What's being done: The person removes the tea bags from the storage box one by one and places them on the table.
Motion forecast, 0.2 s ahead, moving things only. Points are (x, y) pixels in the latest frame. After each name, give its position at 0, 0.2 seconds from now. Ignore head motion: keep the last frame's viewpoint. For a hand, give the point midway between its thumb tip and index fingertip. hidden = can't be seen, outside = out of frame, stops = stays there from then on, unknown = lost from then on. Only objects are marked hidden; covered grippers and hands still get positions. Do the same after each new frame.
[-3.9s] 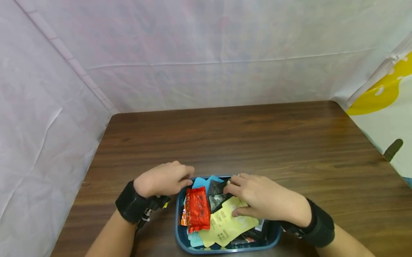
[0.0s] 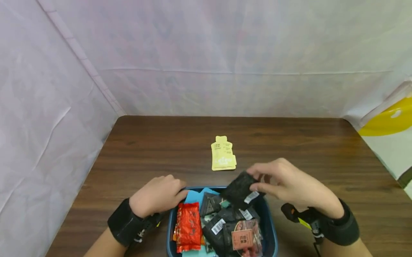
black tea bag with barcode: (242, 191) (250, 148)
right hand: (246, 184) (255, 145)

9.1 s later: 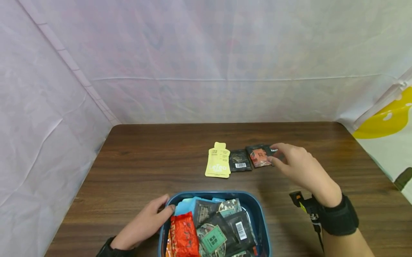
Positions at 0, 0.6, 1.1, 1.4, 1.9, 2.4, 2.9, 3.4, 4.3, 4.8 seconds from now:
black tea bag with barcode: (239, 231) (239, 231) (239, 242) (239, 248) (238, 241) (242, 241) (248, 188) (288, 141) (296, 151) (295, 154)
right hand: (266, 154) (229, 213) (220, 226) (219, 228) (224, 231) (228, 233) (251, 184) (296, 142) (306, 150) (304, 152)

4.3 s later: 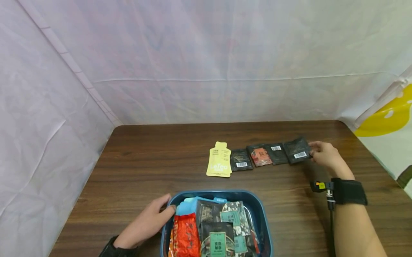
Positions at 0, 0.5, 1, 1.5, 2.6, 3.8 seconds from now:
dark tea bag with green label: (218, 241) (218, 241) (218, 241) (218, 241) (220, 250) (224, 183)
right hand: (307, 149) (305, 151) (295, 143) (261, 155) (215, 241) (232, 171)

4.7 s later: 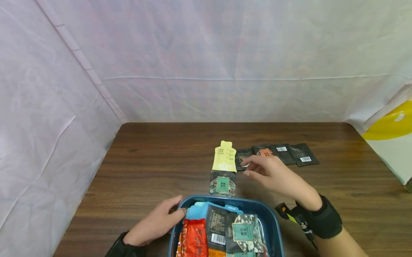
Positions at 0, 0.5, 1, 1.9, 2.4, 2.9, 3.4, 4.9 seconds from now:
speckled tea bag with green label: (243, 232) (243, 232) (239, 235) (239, 237) (248, 244) (257, 192) (260, 176) (250, 186)
right hand: (241, 171) (223, 223) (225, 237) (231, 236) (237, 238) (256, 180) (260, 164) (213, 221)

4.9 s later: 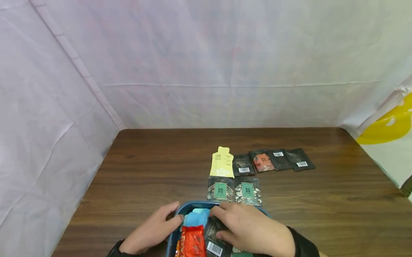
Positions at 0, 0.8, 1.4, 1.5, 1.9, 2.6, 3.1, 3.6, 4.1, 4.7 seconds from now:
black tea bag with barcode: (216, 237) (220, 238) (275, 170) (279, 172) (278, 189) (272, 192) stops
speckled tea bag with green label: (242, 253) (242, 253) (242, 253) (242, 253) (242, 253) (242, 253) (235, 251) (228, 248) (229, 243) (225, 236)
right hand: (211, 226) (215, 232) (272, 163) (277, 164) (276, 181) (259, 173) (218, 247) (224, 246) (232, 251) (224, 229)

